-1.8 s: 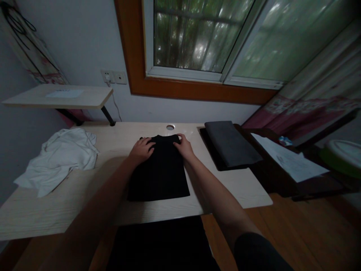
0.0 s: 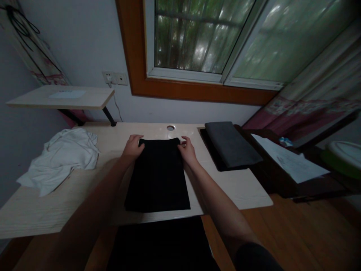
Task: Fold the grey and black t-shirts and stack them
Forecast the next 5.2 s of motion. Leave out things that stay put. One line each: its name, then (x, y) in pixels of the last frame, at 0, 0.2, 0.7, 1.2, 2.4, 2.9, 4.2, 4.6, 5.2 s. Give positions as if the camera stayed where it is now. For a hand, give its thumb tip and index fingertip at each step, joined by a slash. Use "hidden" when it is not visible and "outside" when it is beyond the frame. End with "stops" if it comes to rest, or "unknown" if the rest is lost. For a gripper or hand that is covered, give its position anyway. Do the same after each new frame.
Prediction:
black t-shirt: (159, 173) (159, 174) (159, 174) (156, 159) (154, 145) (154, 146) (154, 147) (153, 148) (155, 157)
left hand: (144, 145)/(145, 137) (150, 151)/(152, 144) (152, 163)/(156, 156) (146, 149)/(152, 144) (135, 162)/(130, 150) (135, 166)/(133, 151) (143, 173)/(148, 162) (142, 170)/(146, 161) (137, 170)/(139, 173)
right hand: (179, 146)/(181, 138) (178, 147)/(182, 139) (175, 154)/(176, 142) (174, 146)/(171, 138) (168, 153)/(164, 148) (176, 158)/(176, 151) (152, 156)/(152, 146) (159, 159)/(163, 147) (176, 168)/(172, 165)

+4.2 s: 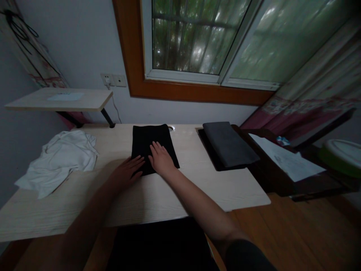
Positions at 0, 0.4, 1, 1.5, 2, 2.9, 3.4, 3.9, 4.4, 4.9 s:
black t-shirt: (152, 148) (151, 149) (154, 157) (153, 167) stops
left hand: (142, 173)/(146, 163) (140, 171)/(145, 162) (136, 171)/(138, 174) (136, 173)/(138, 176) (141, 173)/(147, 163) (138, 169)/(144, 165) (140, 164)/(146, 157) (161, 154)/(163, 145) (135, 148)/(136, 140) (125, 151)/(126, 147)
right hand: (150, 157)/(150, 147) (158, 160)/(161, 148) (175, 169)/(170, 165) (172, 170)/(171, 171) (157, 160)/(157, 149) (172, 148)/(171, 141) (170, 156)/(166, 151) (171, 155)/(167, 151) (172, 154)/(168, 150) (175, 153)/(173, 147)

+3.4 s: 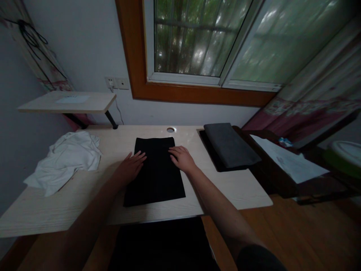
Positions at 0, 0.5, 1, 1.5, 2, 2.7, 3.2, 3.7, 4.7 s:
black t-shirt: (155, 169) (155, 169) (154, 169) (154, 169) (154, 169) (154, 169) (154, 168) (155, 169) (156, 157)
left hand: (142, 165)/(148, 158) (162, 155)/(165, 146) (137, 149)/(138, 141) (127, 151)/(129, 148) (134, 156)/(133, 150) (140, 162)/(135, 147) (139, 160)/(131, 145) (141, 159)/(133, 146) (143, 145)/(137, 130)
right hand: (171, 156)/(167, 151) (172, 156)/(168, 151) (173, 155)/(169, 151) (176, 153)/(174, 148) (177, 157)/(174, 150) (171, 166)/(170, 153) (171, 165)/(170, 152) (173, 161)/(171, 149) (174, 145)/(173, 139)

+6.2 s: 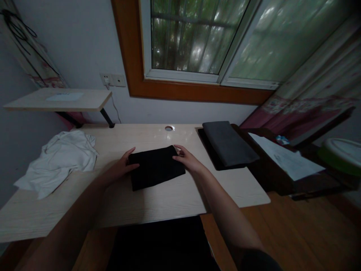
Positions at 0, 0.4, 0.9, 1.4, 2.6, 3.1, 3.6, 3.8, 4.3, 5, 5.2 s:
black t-shirt: (156, 166) (154, 171) (154, 171) (152, 168) (152, 178) (151, 175) stops
left hand: (139, 164)/(135, 148) (138, 163)/(135, 151) (137, 161)/(136, 154) (136, 155)/(136, 148) (131, 164)/(129, 161) (131, 160)/(130, 154) (131, 158)/(133, 154) stops
right hand: (174, 158)/(174, 147) (176, 169)/(171, 154) (174, 160)/(173, 152) (172, 156)/(172, 148) (174, 162)/(172, 157) (174, 162)/(173, 157) (174, 163)/(174, 159) (174, 163)/(174, 157) (174, 163)/(174, 160) (174, 162)/(177, 162) (176, 159)/(179, 160)

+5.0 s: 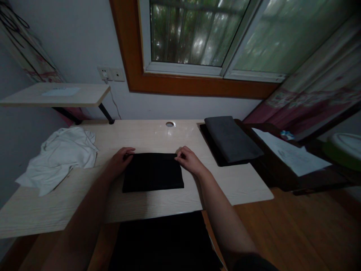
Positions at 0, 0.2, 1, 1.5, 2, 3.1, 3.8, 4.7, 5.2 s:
left hand: (133, 156)/(135, 150) (132, 155)/(134, 150) (136, 159)/(135, 156) (136, 160)/(138, 152) (134, 160)/(134, 156) (132, 153)/(131, 154) (131, 152)/(129, 153) (129, 152)/(129, 151) (127, 151)/(127, 150)
right hand: (176, 158)/(179, 158) (177, 155)/(180, 156) (175, 159)/(174, 149) (174, 158)/(172, 151) (176, 155)/(175, 149) (176, 151)/(176, 145) (177, 152)/(175, 147) (178, 151)/(179, 145) (178, 149)/(179, 145)

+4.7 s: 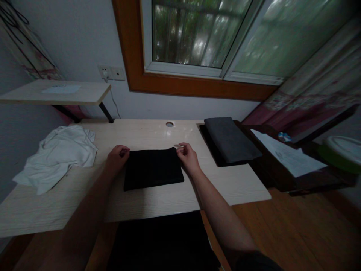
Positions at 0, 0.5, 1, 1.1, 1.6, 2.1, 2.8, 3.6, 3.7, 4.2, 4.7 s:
left hand: (129, 152)/(129, 151) (127, 151)/(127, 149) (127, 151)/(128, 151) (127, 151)/(128, 151) (129, 149)/(131, 147) (146, 160)/(147, 150) (134, 158)/(135, 148) (122, 189)/(139, 175) (127, 189)/(141, 174) (129, 176)/(140, 168) (129, 169)/(129, 164)
right hand: (178, 151)/(179, 145) (178, 149)/(179, 145) (177, 150)/(177, 146) (177, 150)/(177, 146) (177, 148)/(173, 146) (152, 164)/(153, 152) (170, 160)/(169, 149) (184, 184)/(177, 173) (183, 186)/(175, 176) (178, 178)/(172, 173) (193, 157)/(188, 158)

